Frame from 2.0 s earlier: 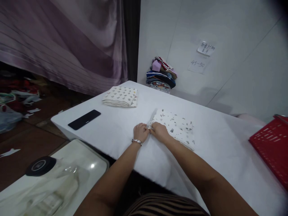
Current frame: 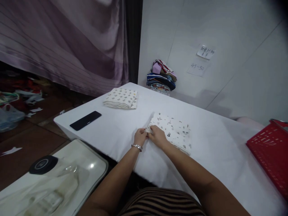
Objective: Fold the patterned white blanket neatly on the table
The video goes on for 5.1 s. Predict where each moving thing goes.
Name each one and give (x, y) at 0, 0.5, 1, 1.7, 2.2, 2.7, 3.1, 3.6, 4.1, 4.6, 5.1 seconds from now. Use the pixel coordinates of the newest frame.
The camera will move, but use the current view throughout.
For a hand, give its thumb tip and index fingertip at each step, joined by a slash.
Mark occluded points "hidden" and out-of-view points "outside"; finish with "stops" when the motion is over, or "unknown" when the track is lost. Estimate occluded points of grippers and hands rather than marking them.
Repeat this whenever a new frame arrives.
white blanket with small scattered prints: (170, 131) (171, 131) (170, 131) (171, 129) (171, 129) (175, 135) stops
left hand: (147, 133)/(146, 130) (147, 133)/(144, 130) (148, 129)/(145, 130) (147, 130)/(144, 129) (147, 130)/(145, 129) (154, 143)/(149, 137) (154, 144)/(148, 136) (154, 144)/(151, 134) (168, 141)/(165, 132) (169, 141)/(165, 132) (168, 127)/(162, 119)
right hand: (150, 133)/(149, 130) (150, 133)/(149, 132) (149, 136)/(147, 131) (192, 160)/(190, 152) (191, 145)/(189, 152) (196, 147)/(201, 155) (191, 144)/(191, 137) (171, 157)/(170, 143) (171, 155)/(170, 141) (182, 141)/(184, 134) (180, 128)/(183, 123)

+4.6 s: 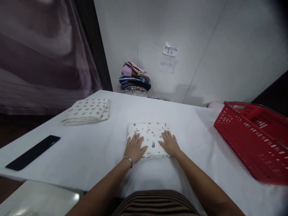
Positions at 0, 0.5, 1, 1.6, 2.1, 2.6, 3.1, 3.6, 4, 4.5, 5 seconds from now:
white blanket with small scattered prints: (149, 139) (149, 139) (149, 139) (149, 139) (149, 139) (149, 139) (149, 139) (149, 139) (150, 140) (151, 140) (155, 134)
left hand: (146, 146)/(142, 138) (144, 132)/(138, 125) unknown
right hand: (160, 142)/(162, 134) (156, 130)/(160, 123) (157, 130)/(160, 123) (153, 137)/(155, 128) (150, 144)/(151, 134) (148, 142)/(149, 132) (144, 142)/(145, 133) (144, 134)/(145, 126) (167, 132)/(169, 125) (168, 133)/(169, 132) (173, 130)/(176, 128)

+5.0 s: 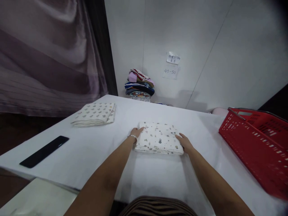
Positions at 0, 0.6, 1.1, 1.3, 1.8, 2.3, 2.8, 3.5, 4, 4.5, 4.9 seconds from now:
left hand: (144, 127)/(138, 128) (142, 145)/(138, 137) (138, 146)/(140, 143) (139, 148)/(141, 148) (139, 147)/(141, 149) (139, 147)/(140, 149) (138, 149)/(139, 150) (137, 150)/(138, 152) (138, 151)/(139, 151) (153, 150)/(151, 141) (152, 150)/(151, 142)
right hand: (176, 135)/(179, 133) (179, 147)/(182, 142) (171, 151)/(168, 147) (164, 150)/(161, 151) (164, 149)/(162, 152) (164, 150)/(162, 152) (163, 152)/(161, 152) (164, 152)/(162, 152) (164, 154)/(161, 153) (168, 155)/(164, 151) (176, 159)/(173, 150)

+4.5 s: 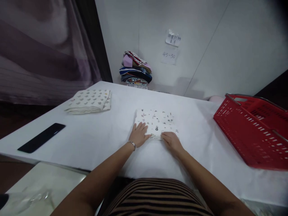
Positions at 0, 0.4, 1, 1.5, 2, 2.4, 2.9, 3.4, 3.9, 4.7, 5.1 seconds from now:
left hand: (151, 134)/(149, 126) (149, 135)/(148, 127) (138, 126)/(133, 122) (140, 126)/(135, 124) (142, 135)/(133, 128) (147, 126)/(142, 118) (147, 126)/(143, 119) (139, 114)/(136, 115) unknown
right hand: (164, 138)/(161, 135) (171, 141)/(169, 134) (174, 125)/(177, 123) (173, 128)/(176, 125) (175, 131)/(178, 126) (165, 121)/(167, 114) (164, 118)/(165, 114) (169, 116)/(171, 117) (167, 108)/(170, 105) (172, 119)/(174, 116) (175, 116)/(176, 112)

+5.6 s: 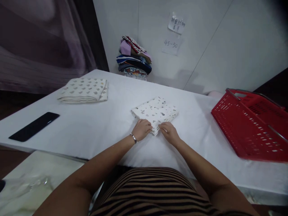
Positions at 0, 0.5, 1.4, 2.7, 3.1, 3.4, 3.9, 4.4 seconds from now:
left hand: (152, 130)/(154, 130) (152, 129)/(153, 130) (153, 134)/(156, 133) (156, 134)/(156, 133) (156, 134)/(156, 134) (158, 136)/(158, 135) (135, 117)/(134, 114) (133, 113)/(135, 111)
right hand: (161, 129)/(158, 129) (158, 133)/(155, 131) (156, 134)/(154, 134) (179, 109)/(178, 110) (176, 109)/(177, 111) (166, 110)/(166, 106) (151, 124)/(152, 118) (150, 125)/(152, 118)

